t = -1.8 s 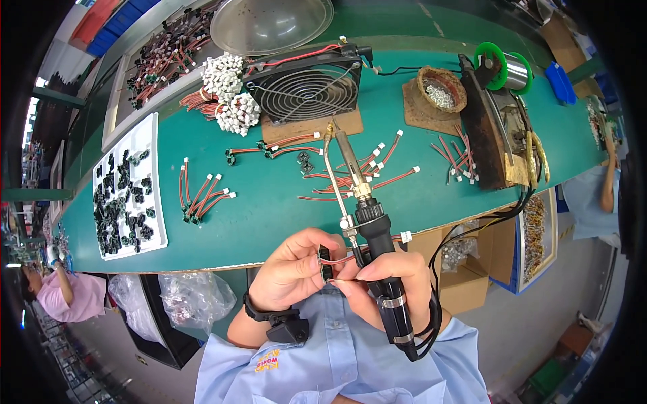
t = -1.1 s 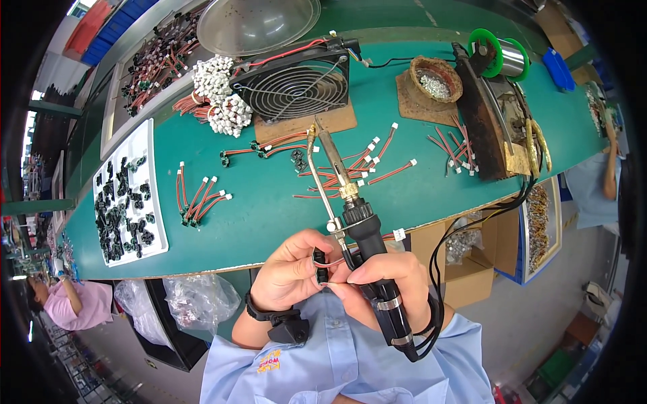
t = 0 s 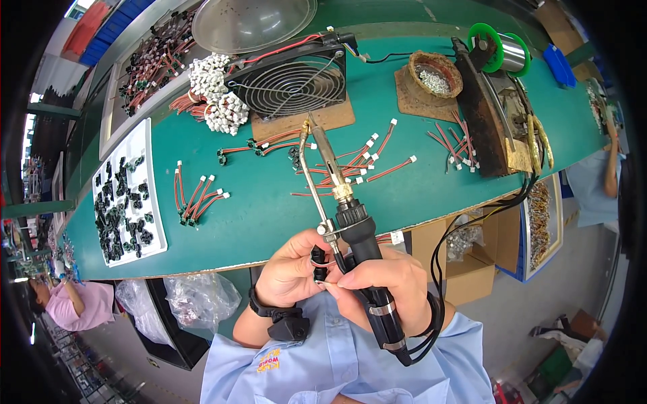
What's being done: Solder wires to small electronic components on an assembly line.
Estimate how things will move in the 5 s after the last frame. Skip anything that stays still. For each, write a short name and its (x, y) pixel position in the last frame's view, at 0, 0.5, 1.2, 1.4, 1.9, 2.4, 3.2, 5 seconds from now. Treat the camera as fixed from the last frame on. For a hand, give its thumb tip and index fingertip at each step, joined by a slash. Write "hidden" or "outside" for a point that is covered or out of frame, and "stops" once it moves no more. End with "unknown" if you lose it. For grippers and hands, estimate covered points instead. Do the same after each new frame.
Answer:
black soldering iron with feed tube: (361, 235) (361, 236) (361, 236) (361, 236) (366, 233) (385, 219) (382, 274) hidden
small green circuit board with red leads: (319, 265) (322, 264) (322, 263) (322, 263) (323, 266) (322, 260) (293, 206) (298, 214)
metal soldering iron sleeve with nut: (332, 165) (331, 166) (331, 165) (330, 165) (333, 164) (360, 150) (347, 238) hidden
left hand: (304, 260)/(329, 244) (312, 257)/(332, 243) (314, 256)/(334, 242) (312, 258)/(332, 243) (306, 265)/(325, 245) (316, 263)/(318, 250) (290, 211)/(285, 210) (297, 220)/(289, 220)
right hand: (331, 287)/(352, 273) (340, 289)/(350, 270) (341, 285)/(349, 268) (341, 284)/(348, 266) (343, 280)/(354, 263) (350, 266)/(365, 247) (373, 299)/(380, 274) unknown

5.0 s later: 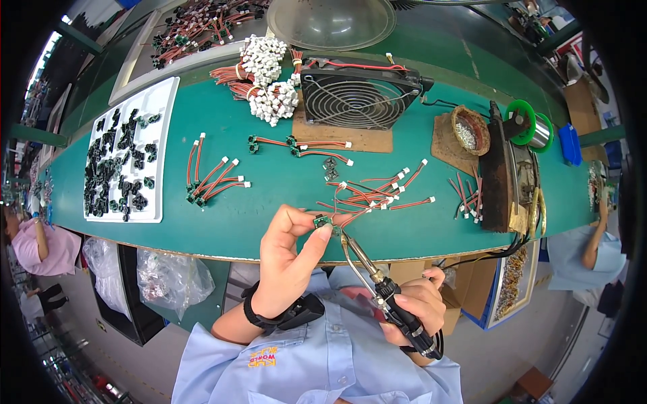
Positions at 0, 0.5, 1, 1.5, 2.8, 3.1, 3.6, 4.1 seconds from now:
black soldering iron with feed tube: hidden (391, 297) (391, 300) (393, 302) (464, 206) (465, 207) (463, 207) (453, 209)
small green circuit board with red leads: (327, 224) (326, 224) (325, 225) (330, 230) (327, 252) (229, 211) hidden hidden
bunch of wired circuit boards: (210, 180) (210, 180) (210, 180) (210, 180) (210, 180) (210, 180) (212, 182) (221, 170)
metal soldering iron sleeve with nut: hidden (365, 260) (363, 263) (367, 266) (474, 163) (476, 164) (473, 165) (463, 163)

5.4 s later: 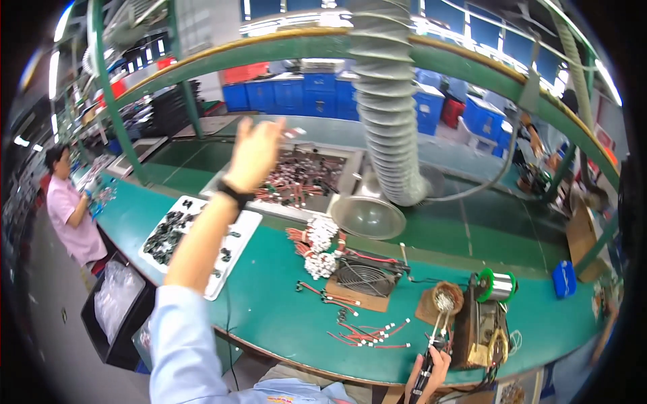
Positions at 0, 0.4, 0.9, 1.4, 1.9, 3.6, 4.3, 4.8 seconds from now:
black soldering iron with feed tube: (431, 356) (434, 350) (409, 356) (381, 360) (293, 318) (370, 364) (373, 363) (375, 373)
yellow-handled long-nose pliers: (497, 344) (497, 344) (497, 344) (497, 344) (497, 344) (403, 375) (411, 373) (412, 375)
metal soldering iron sleeve with nut: (444, 325) hidden hidden hidden (285, 284) (392, 350) (386, 348) (402, 354)
left hand: (271, 152)/(277, 127) (277, 218)/(267, 191) (251, 327)/(241, 301) (358, 379)/(367, 377) (294, 329)/(306, 316) (376, 368)/(370, 357) (377, 369)/(377, 361) (375, 372)/(384, 373)
right hand: (418, 358)/(431, 349) (422, 358)/(433, 347) (424, 352)/(441, 342) (370, 370)/(389, 361) outside/(317, 394) (400, 389)/(410, 396) (414, 386)/(420, 394) (412, 385)/(417, 392)

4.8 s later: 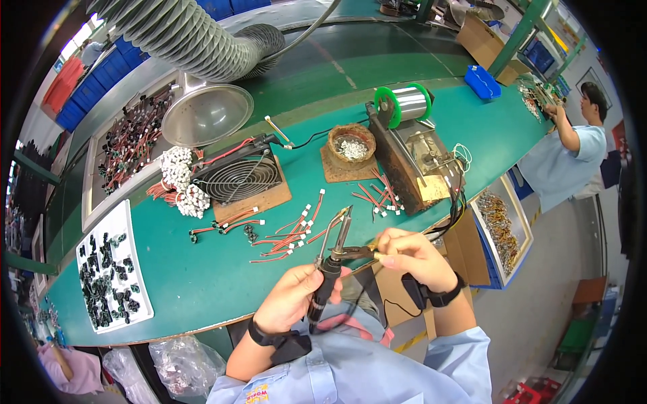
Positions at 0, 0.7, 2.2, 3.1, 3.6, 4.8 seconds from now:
black soldering iron with feed tube: (329, 275) (332, 271) (330, 264) (332, 267) (333, 259) (317, 255)
yellow-handled long-nose pliers: (370, 251) (375, 247) (377, 244) (374, 241) (375, 237) (379, 199)
metal soldering iron sleeve with nut: (342, 236) (348, 230) (339, 225) (345, 225) (345, 221) (333, 180)
left hand: (327, 276)/(339, 268) (326, 272)/(336, 268) (330, 269)/(325, 261) (332, 275)/(336, 266) (329, 265)/(329, 258) (314, 259)/(318, 251)
right hand: (379, 264)/(391, 267) (383, 259)/(401, 264) (388, 257)/(404, 262) (388, 249)/(402, 257) (389, 249)/(401, 256) (389, 205)/(396, 222)

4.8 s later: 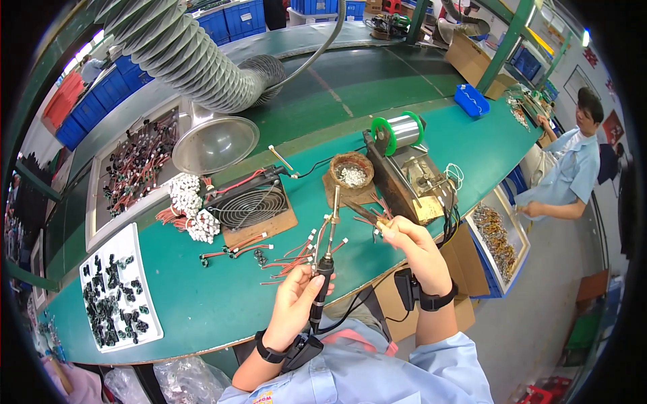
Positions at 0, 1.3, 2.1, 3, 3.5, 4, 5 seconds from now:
yellow-handled long-nose pliers: (378, 220) (379, 247) (436, 199) (428, 175) (426, 167) (417, 218) (381, 247)
soldering iron tip: (338, 189) (340, 229) hidden hidden hidden hidden hidden
soldering iron tip: hidden hidden hidden hidden hidden (383, 190) (346, 226)
left hand: (321, 279)/(324, 271) (321, 278)/(328, 273) (322, 284)/(326, 279) (315, 288)/(319, 284) unknown
right hand: (388, 226)/(395, 240) (386, 261)/(397, 268) (437, 201)/(445, 208) (431, 176)/(443, 182) (427, 169)/(442, 174) (418, 233)/(432, 245) (382, 267)/(398, 277)

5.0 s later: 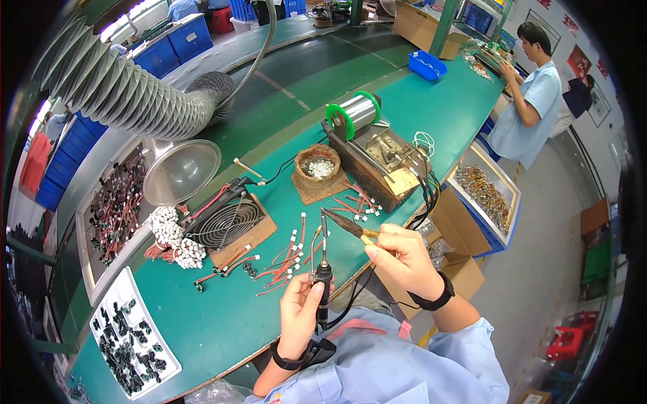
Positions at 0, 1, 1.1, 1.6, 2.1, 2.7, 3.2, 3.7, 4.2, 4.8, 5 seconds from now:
black soldering iron with feed tube: (323, 281) (328, 284) (327, 282) (325, 281) (321, 286) (321, 282) (323, 292) (312, 282) (306, 281) (300, 280) (305, 281)
yellow-handled long-nose pliers: (363, 233) (369, 237) (371, 238) (359, 241) (369, 245) (373, 253) (374, 250) (366, 264) (329, 169) (340, 163) (348, 175)
soldering iron tip: (323, 220) (331, 223) (331, 224) (323, 229) (320, 235) (328, 238) (325, 254) (310, 252) (301, 249) (291, 246) (300, 244)
left hand: (321, 285)/(323, 276) (327, 290)/(323, 277) (326, 289)/(322, 276) (325, 288)/(320, 276) (309, 284)/(320, 280) (317, 289)/(317, 281) (310, 289)/(323, 286) (314, 291)/(303, 280) unknown
right hand: (369, 253)/(387, 258) (376, 254)/(392, 261) (376, 255)/(393, 263) (365, 259)/(381, 268) (381, 258)/(400, 261) (384, 272)/(412, 270) (386, 265)/(411, 262) (382, 280)/(410, 277) (329, 171)/(344, 170) (340, 172)/(354, 173) (362, 190)/(376, 192)

